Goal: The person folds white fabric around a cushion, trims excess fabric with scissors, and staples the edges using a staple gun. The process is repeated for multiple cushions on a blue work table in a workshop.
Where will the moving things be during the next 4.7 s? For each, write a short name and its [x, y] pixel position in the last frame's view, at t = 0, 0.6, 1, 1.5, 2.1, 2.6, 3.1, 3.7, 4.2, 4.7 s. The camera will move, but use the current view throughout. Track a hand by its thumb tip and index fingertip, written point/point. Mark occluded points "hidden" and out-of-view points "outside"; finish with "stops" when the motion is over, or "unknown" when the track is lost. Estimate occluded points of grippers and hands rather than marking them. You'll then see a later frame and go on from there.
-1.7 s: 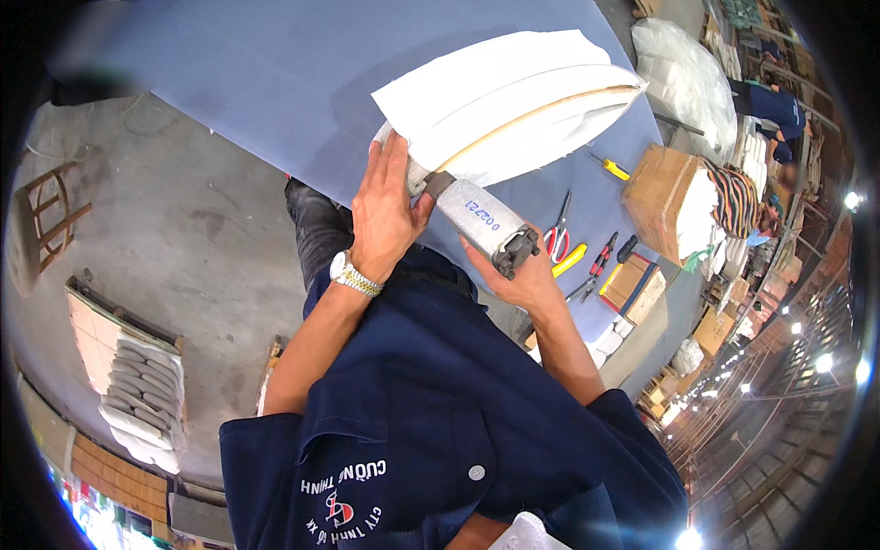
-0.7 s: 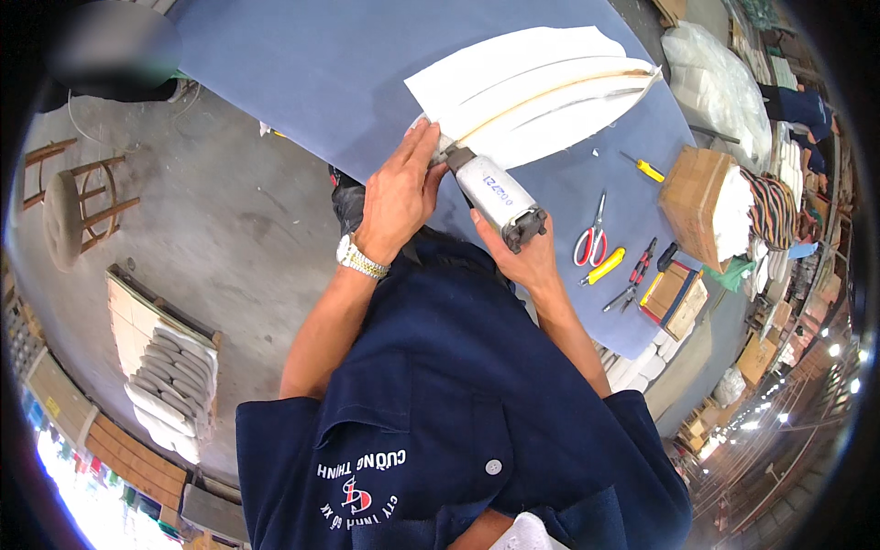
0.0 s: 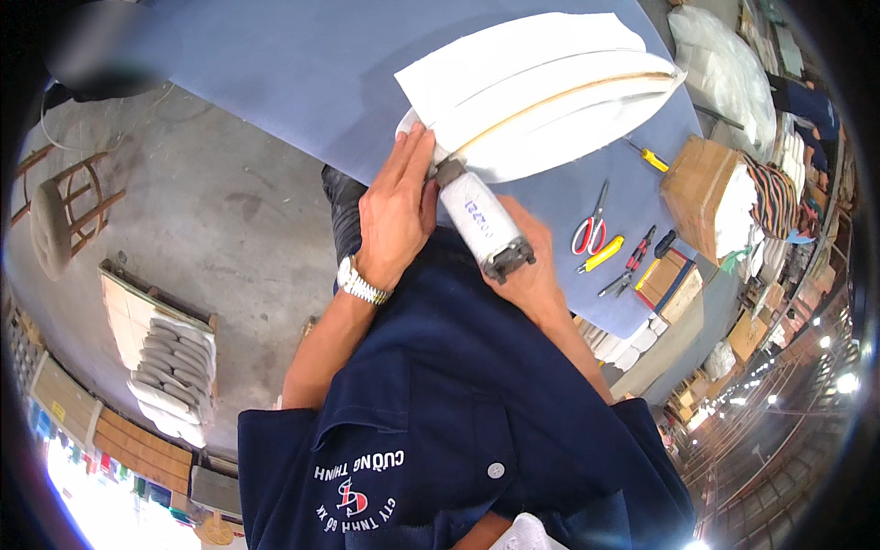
gray fabric-covered cushion: [533, 100] [534, 101] [539, 70] [527, 63] [559, 81] [541, 83] [574, 94] [590, 99] [588, 106] [619, 117]
silver pneumatic staple gun: [481, 220] [518, 229] [535, 189] [538, 198] stops
red and white scissors: [594, 223] [594, 223] [594, 223] [581, 205] [616, 205] [579, 196] [597, 193] [584, 184] [584, 188] [715, 184]
left hand: [423, 183]/[428, 132] [429, 169]/[427, 121] [391, 117]/[395, 73] unknown
right hand: [470, 240]/[478, 196] [495, 246]/[508, 221] [507, 201]/[519, 183] [566, 219]/[587, 209] [585, 212]/[595, 173] [548, 269]/[495, 158] [553, 255]/[507, 155] [534, 257]/[496, 143] [541, 267]/[503, 152] [593, 175]/[668, 86]

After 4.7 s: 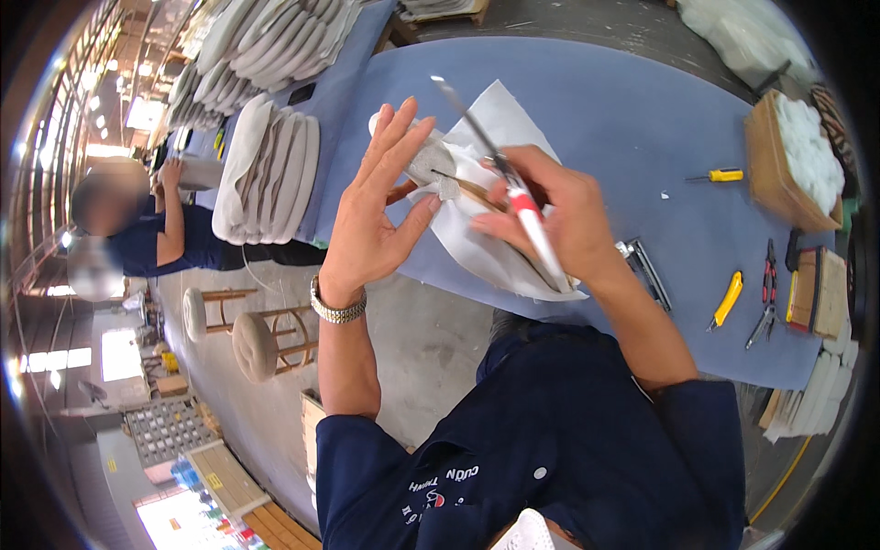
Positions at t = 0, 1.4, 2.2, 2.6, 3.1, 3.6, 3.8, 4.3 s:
gray fabric-covered cushion: [478, 199] [473, 220] [456, 251] [474, 257] [458, 237] [416, 298] [424, 298] [416, 269]
red and white scissors: [512, 186] [653, 250] [700, 264] stops
small white fabric scrap: [664, 195] [664, 195] [664, 195] [659, 198] [615, 326] [570, 408] [482, 315] hidden
small white fabric scrap: [447, 190] [647, 199] [661, 196] hidden hidden hidden hidden hidden
left hand: [438, 198]/[432, 122] [353, 167]/[361, 155] [347, 229]/[351, 216] [422, 269]/[418, 246] [448, 216]/[433, 136] [397, 264]/[413, 248] [404, 268]/[420, 251] [395, 253]/[388, 209]
right hand: [472, 231]/[489, 165] [639, 253]/[645, 240] [690, 218]/[698, 206] [652, 197]/[663, 198] [643, 277]/[644, 276] [593, 386]/[592, 386] [510, 302]/[523, 296] [528, 352]/[530, 349]

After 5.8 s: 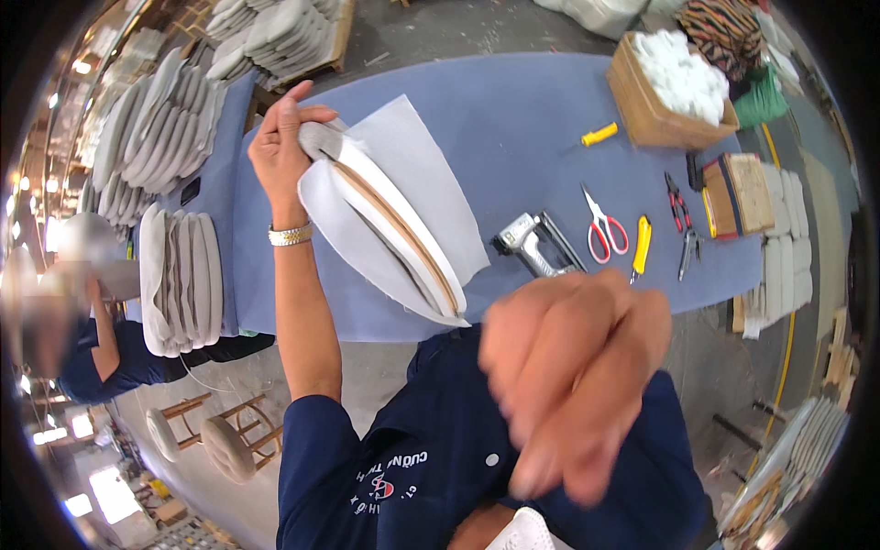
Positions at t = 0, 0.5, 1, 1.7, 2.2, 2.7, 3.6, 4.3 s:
gray fabric-covered cushion: [392, 220] [357, 246] [351, 325] [399, 345] [411, 260] [427, 265] [431, 227] [423, 243]
left hand: [290, 97]/[309, 88] [227, 161]/[250, 148] [210, 364]/[210, 345] [333, 413]/[338, 402] [394, 334]/[384, 325] [379, 323]/[382, 305] [436, 316]/[391, 283] [421, 179]/[396, 162]
right hand: [540, 480]/[516, 448] outside [508, 477]/[508, 476] [433, 272]/[433, 261] [488, 198]/[491, 186] [486, 230]/[490, 227] [449, 171]/[462, 183] [446, 192]/[448, 197]

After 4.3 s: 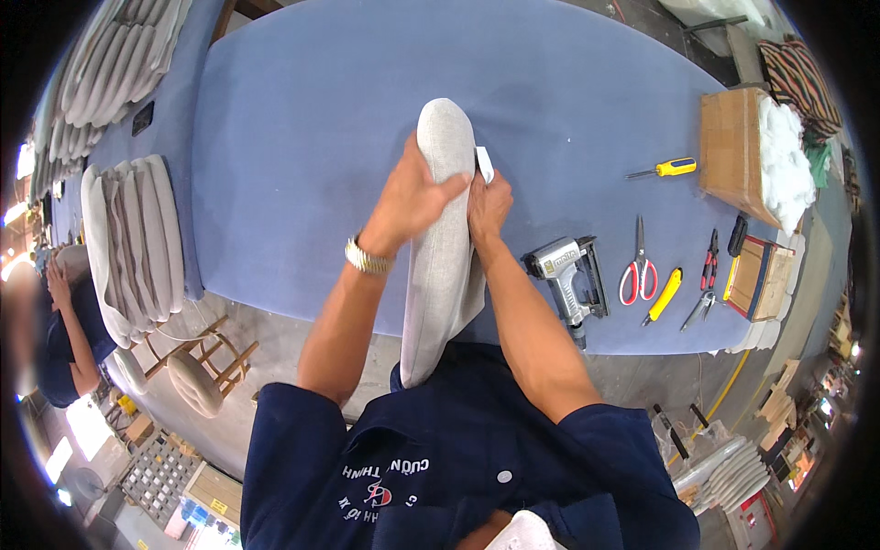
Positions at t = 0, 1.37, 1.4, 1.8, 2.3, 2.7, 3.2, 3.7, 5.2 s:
gray fabric-covered cushion: [443, 241] [461, 237] [457, 237] [461, 225] [469, 211] [412, 225] [414, 247] [483, 274] [466, 306]
left hand: [466, 175]/[429, 128] [452, 346]/[406, 321] [451, 344]/[405, 320] [451, 338]/[401, 309] [471, 241]/[421, 190] [387, 314]/[393, 296] [379, 301]/[397, 268] [420, 309]/[442, 291] [469, 351]/[428, 336]
right hand: [480, 170]/[478, 172] [488, 181]/[485, 182] [489, 191]/[485, 192] [485, 224]/[475, 235] [471, 228]/[468, 213] [467, 221]/[469, 223] [434, 275]/[443, 261] [428, 260]/[454, 272] [452, 338]/[484, 363]

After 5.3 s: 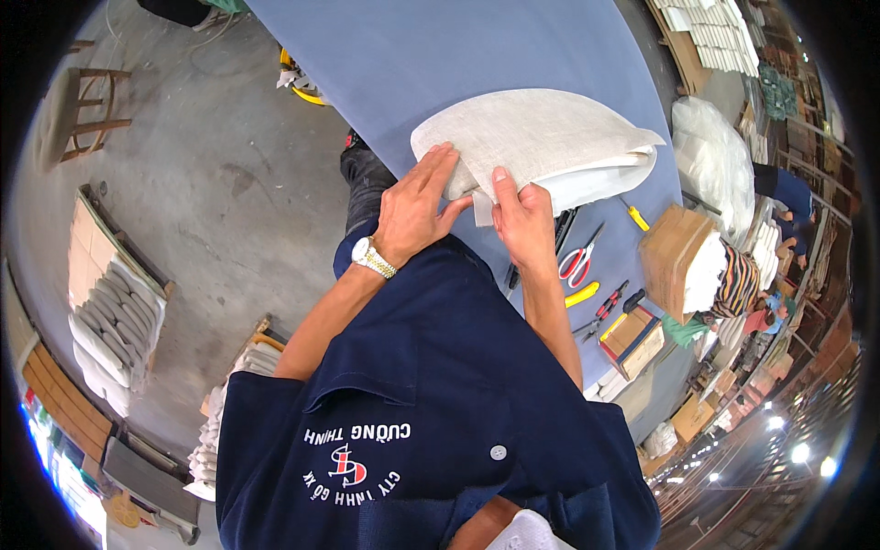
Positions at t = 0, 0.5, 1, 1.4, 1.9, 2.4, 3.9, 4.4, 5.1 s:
gray fabric-covered cushion: [536, 148] [545, 133] [548, 126] [547, 100] [525, 85] [533, 110] [538, 142] [537, 143] [541, 148]
silver pneumatic staple gun: [561, 234] [561, 234] [561, 234] [561, 234] [561, 234] [561, 234] [495, 230] [487, 240] [466, 254]
left hand: [464, 201]/[455, 150] [472, 179]/[469, 136] [462, 162]/[465, 130] [439, 128]/[423, 98] [412, 107]/[406, 82] [429, 131]/[423, 98] [449, 186]/[464, 127] [446, 193]/[464, 133] [435, 198]/[463, 140]
right hand: [495, 169]/[499, 215] [505, 146]/[501, 192] [491, 141]/[492, 183] [458, 114]/[448, 130] [411, 115]/[404, 118] [504, 170]/[502, 168] [474, 246]/[490, 217] [472, 241]/[481, 219] [458, 250]/[470, 218]

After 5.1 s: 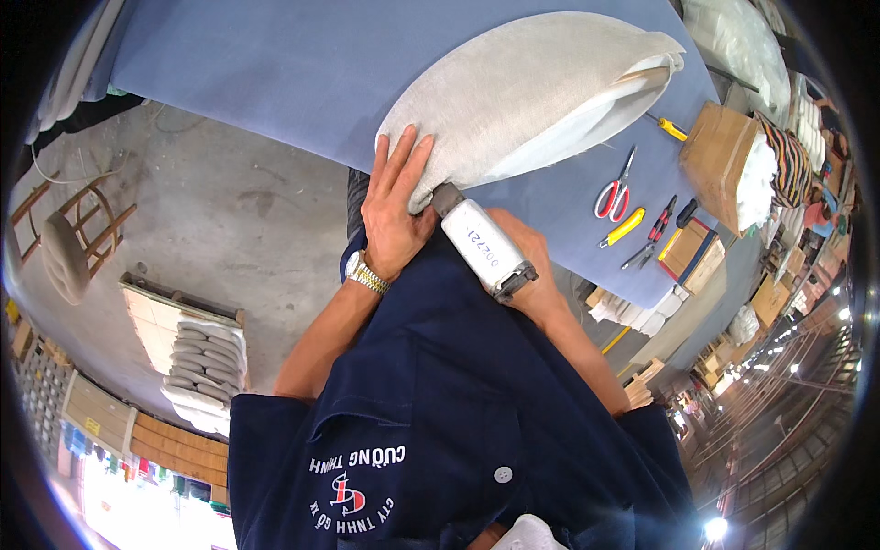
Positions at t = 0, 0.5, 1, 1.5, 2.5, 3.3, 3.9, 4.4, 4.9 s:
gray fabric-covered cushion: [529, 107] [525, 89] [519, 66] [522, 84] [524, 167] [536, 162] [526, 165] [507, 170] [485, 153]
silver pneumatic staple gun: [484, 243] [482, 223] [561, 181] [571, 189] stops
left hand: [432, 199]/[431, 140] [417, 168]/[406, 111] [418, 153]/[384, 101] [427, 167]/[403, 115] [529, 192]/[517, 108] [530, 177]/[584, 113] [521, 160]/[577, 104] [522, 144]/[587, 119] [582, 109]/[561, 68]
right hand: [468, 259]/[472, 217] [484, 250]/[481, 210] [589, 155]/[605, 134] [635, 39]/[651, 30] [585, 153]/[589, 138] [591, 140]/[574, 151] [580, 149]/[563, 163] [574, 130]/[552, 150] [574, 121]/[549, 136]

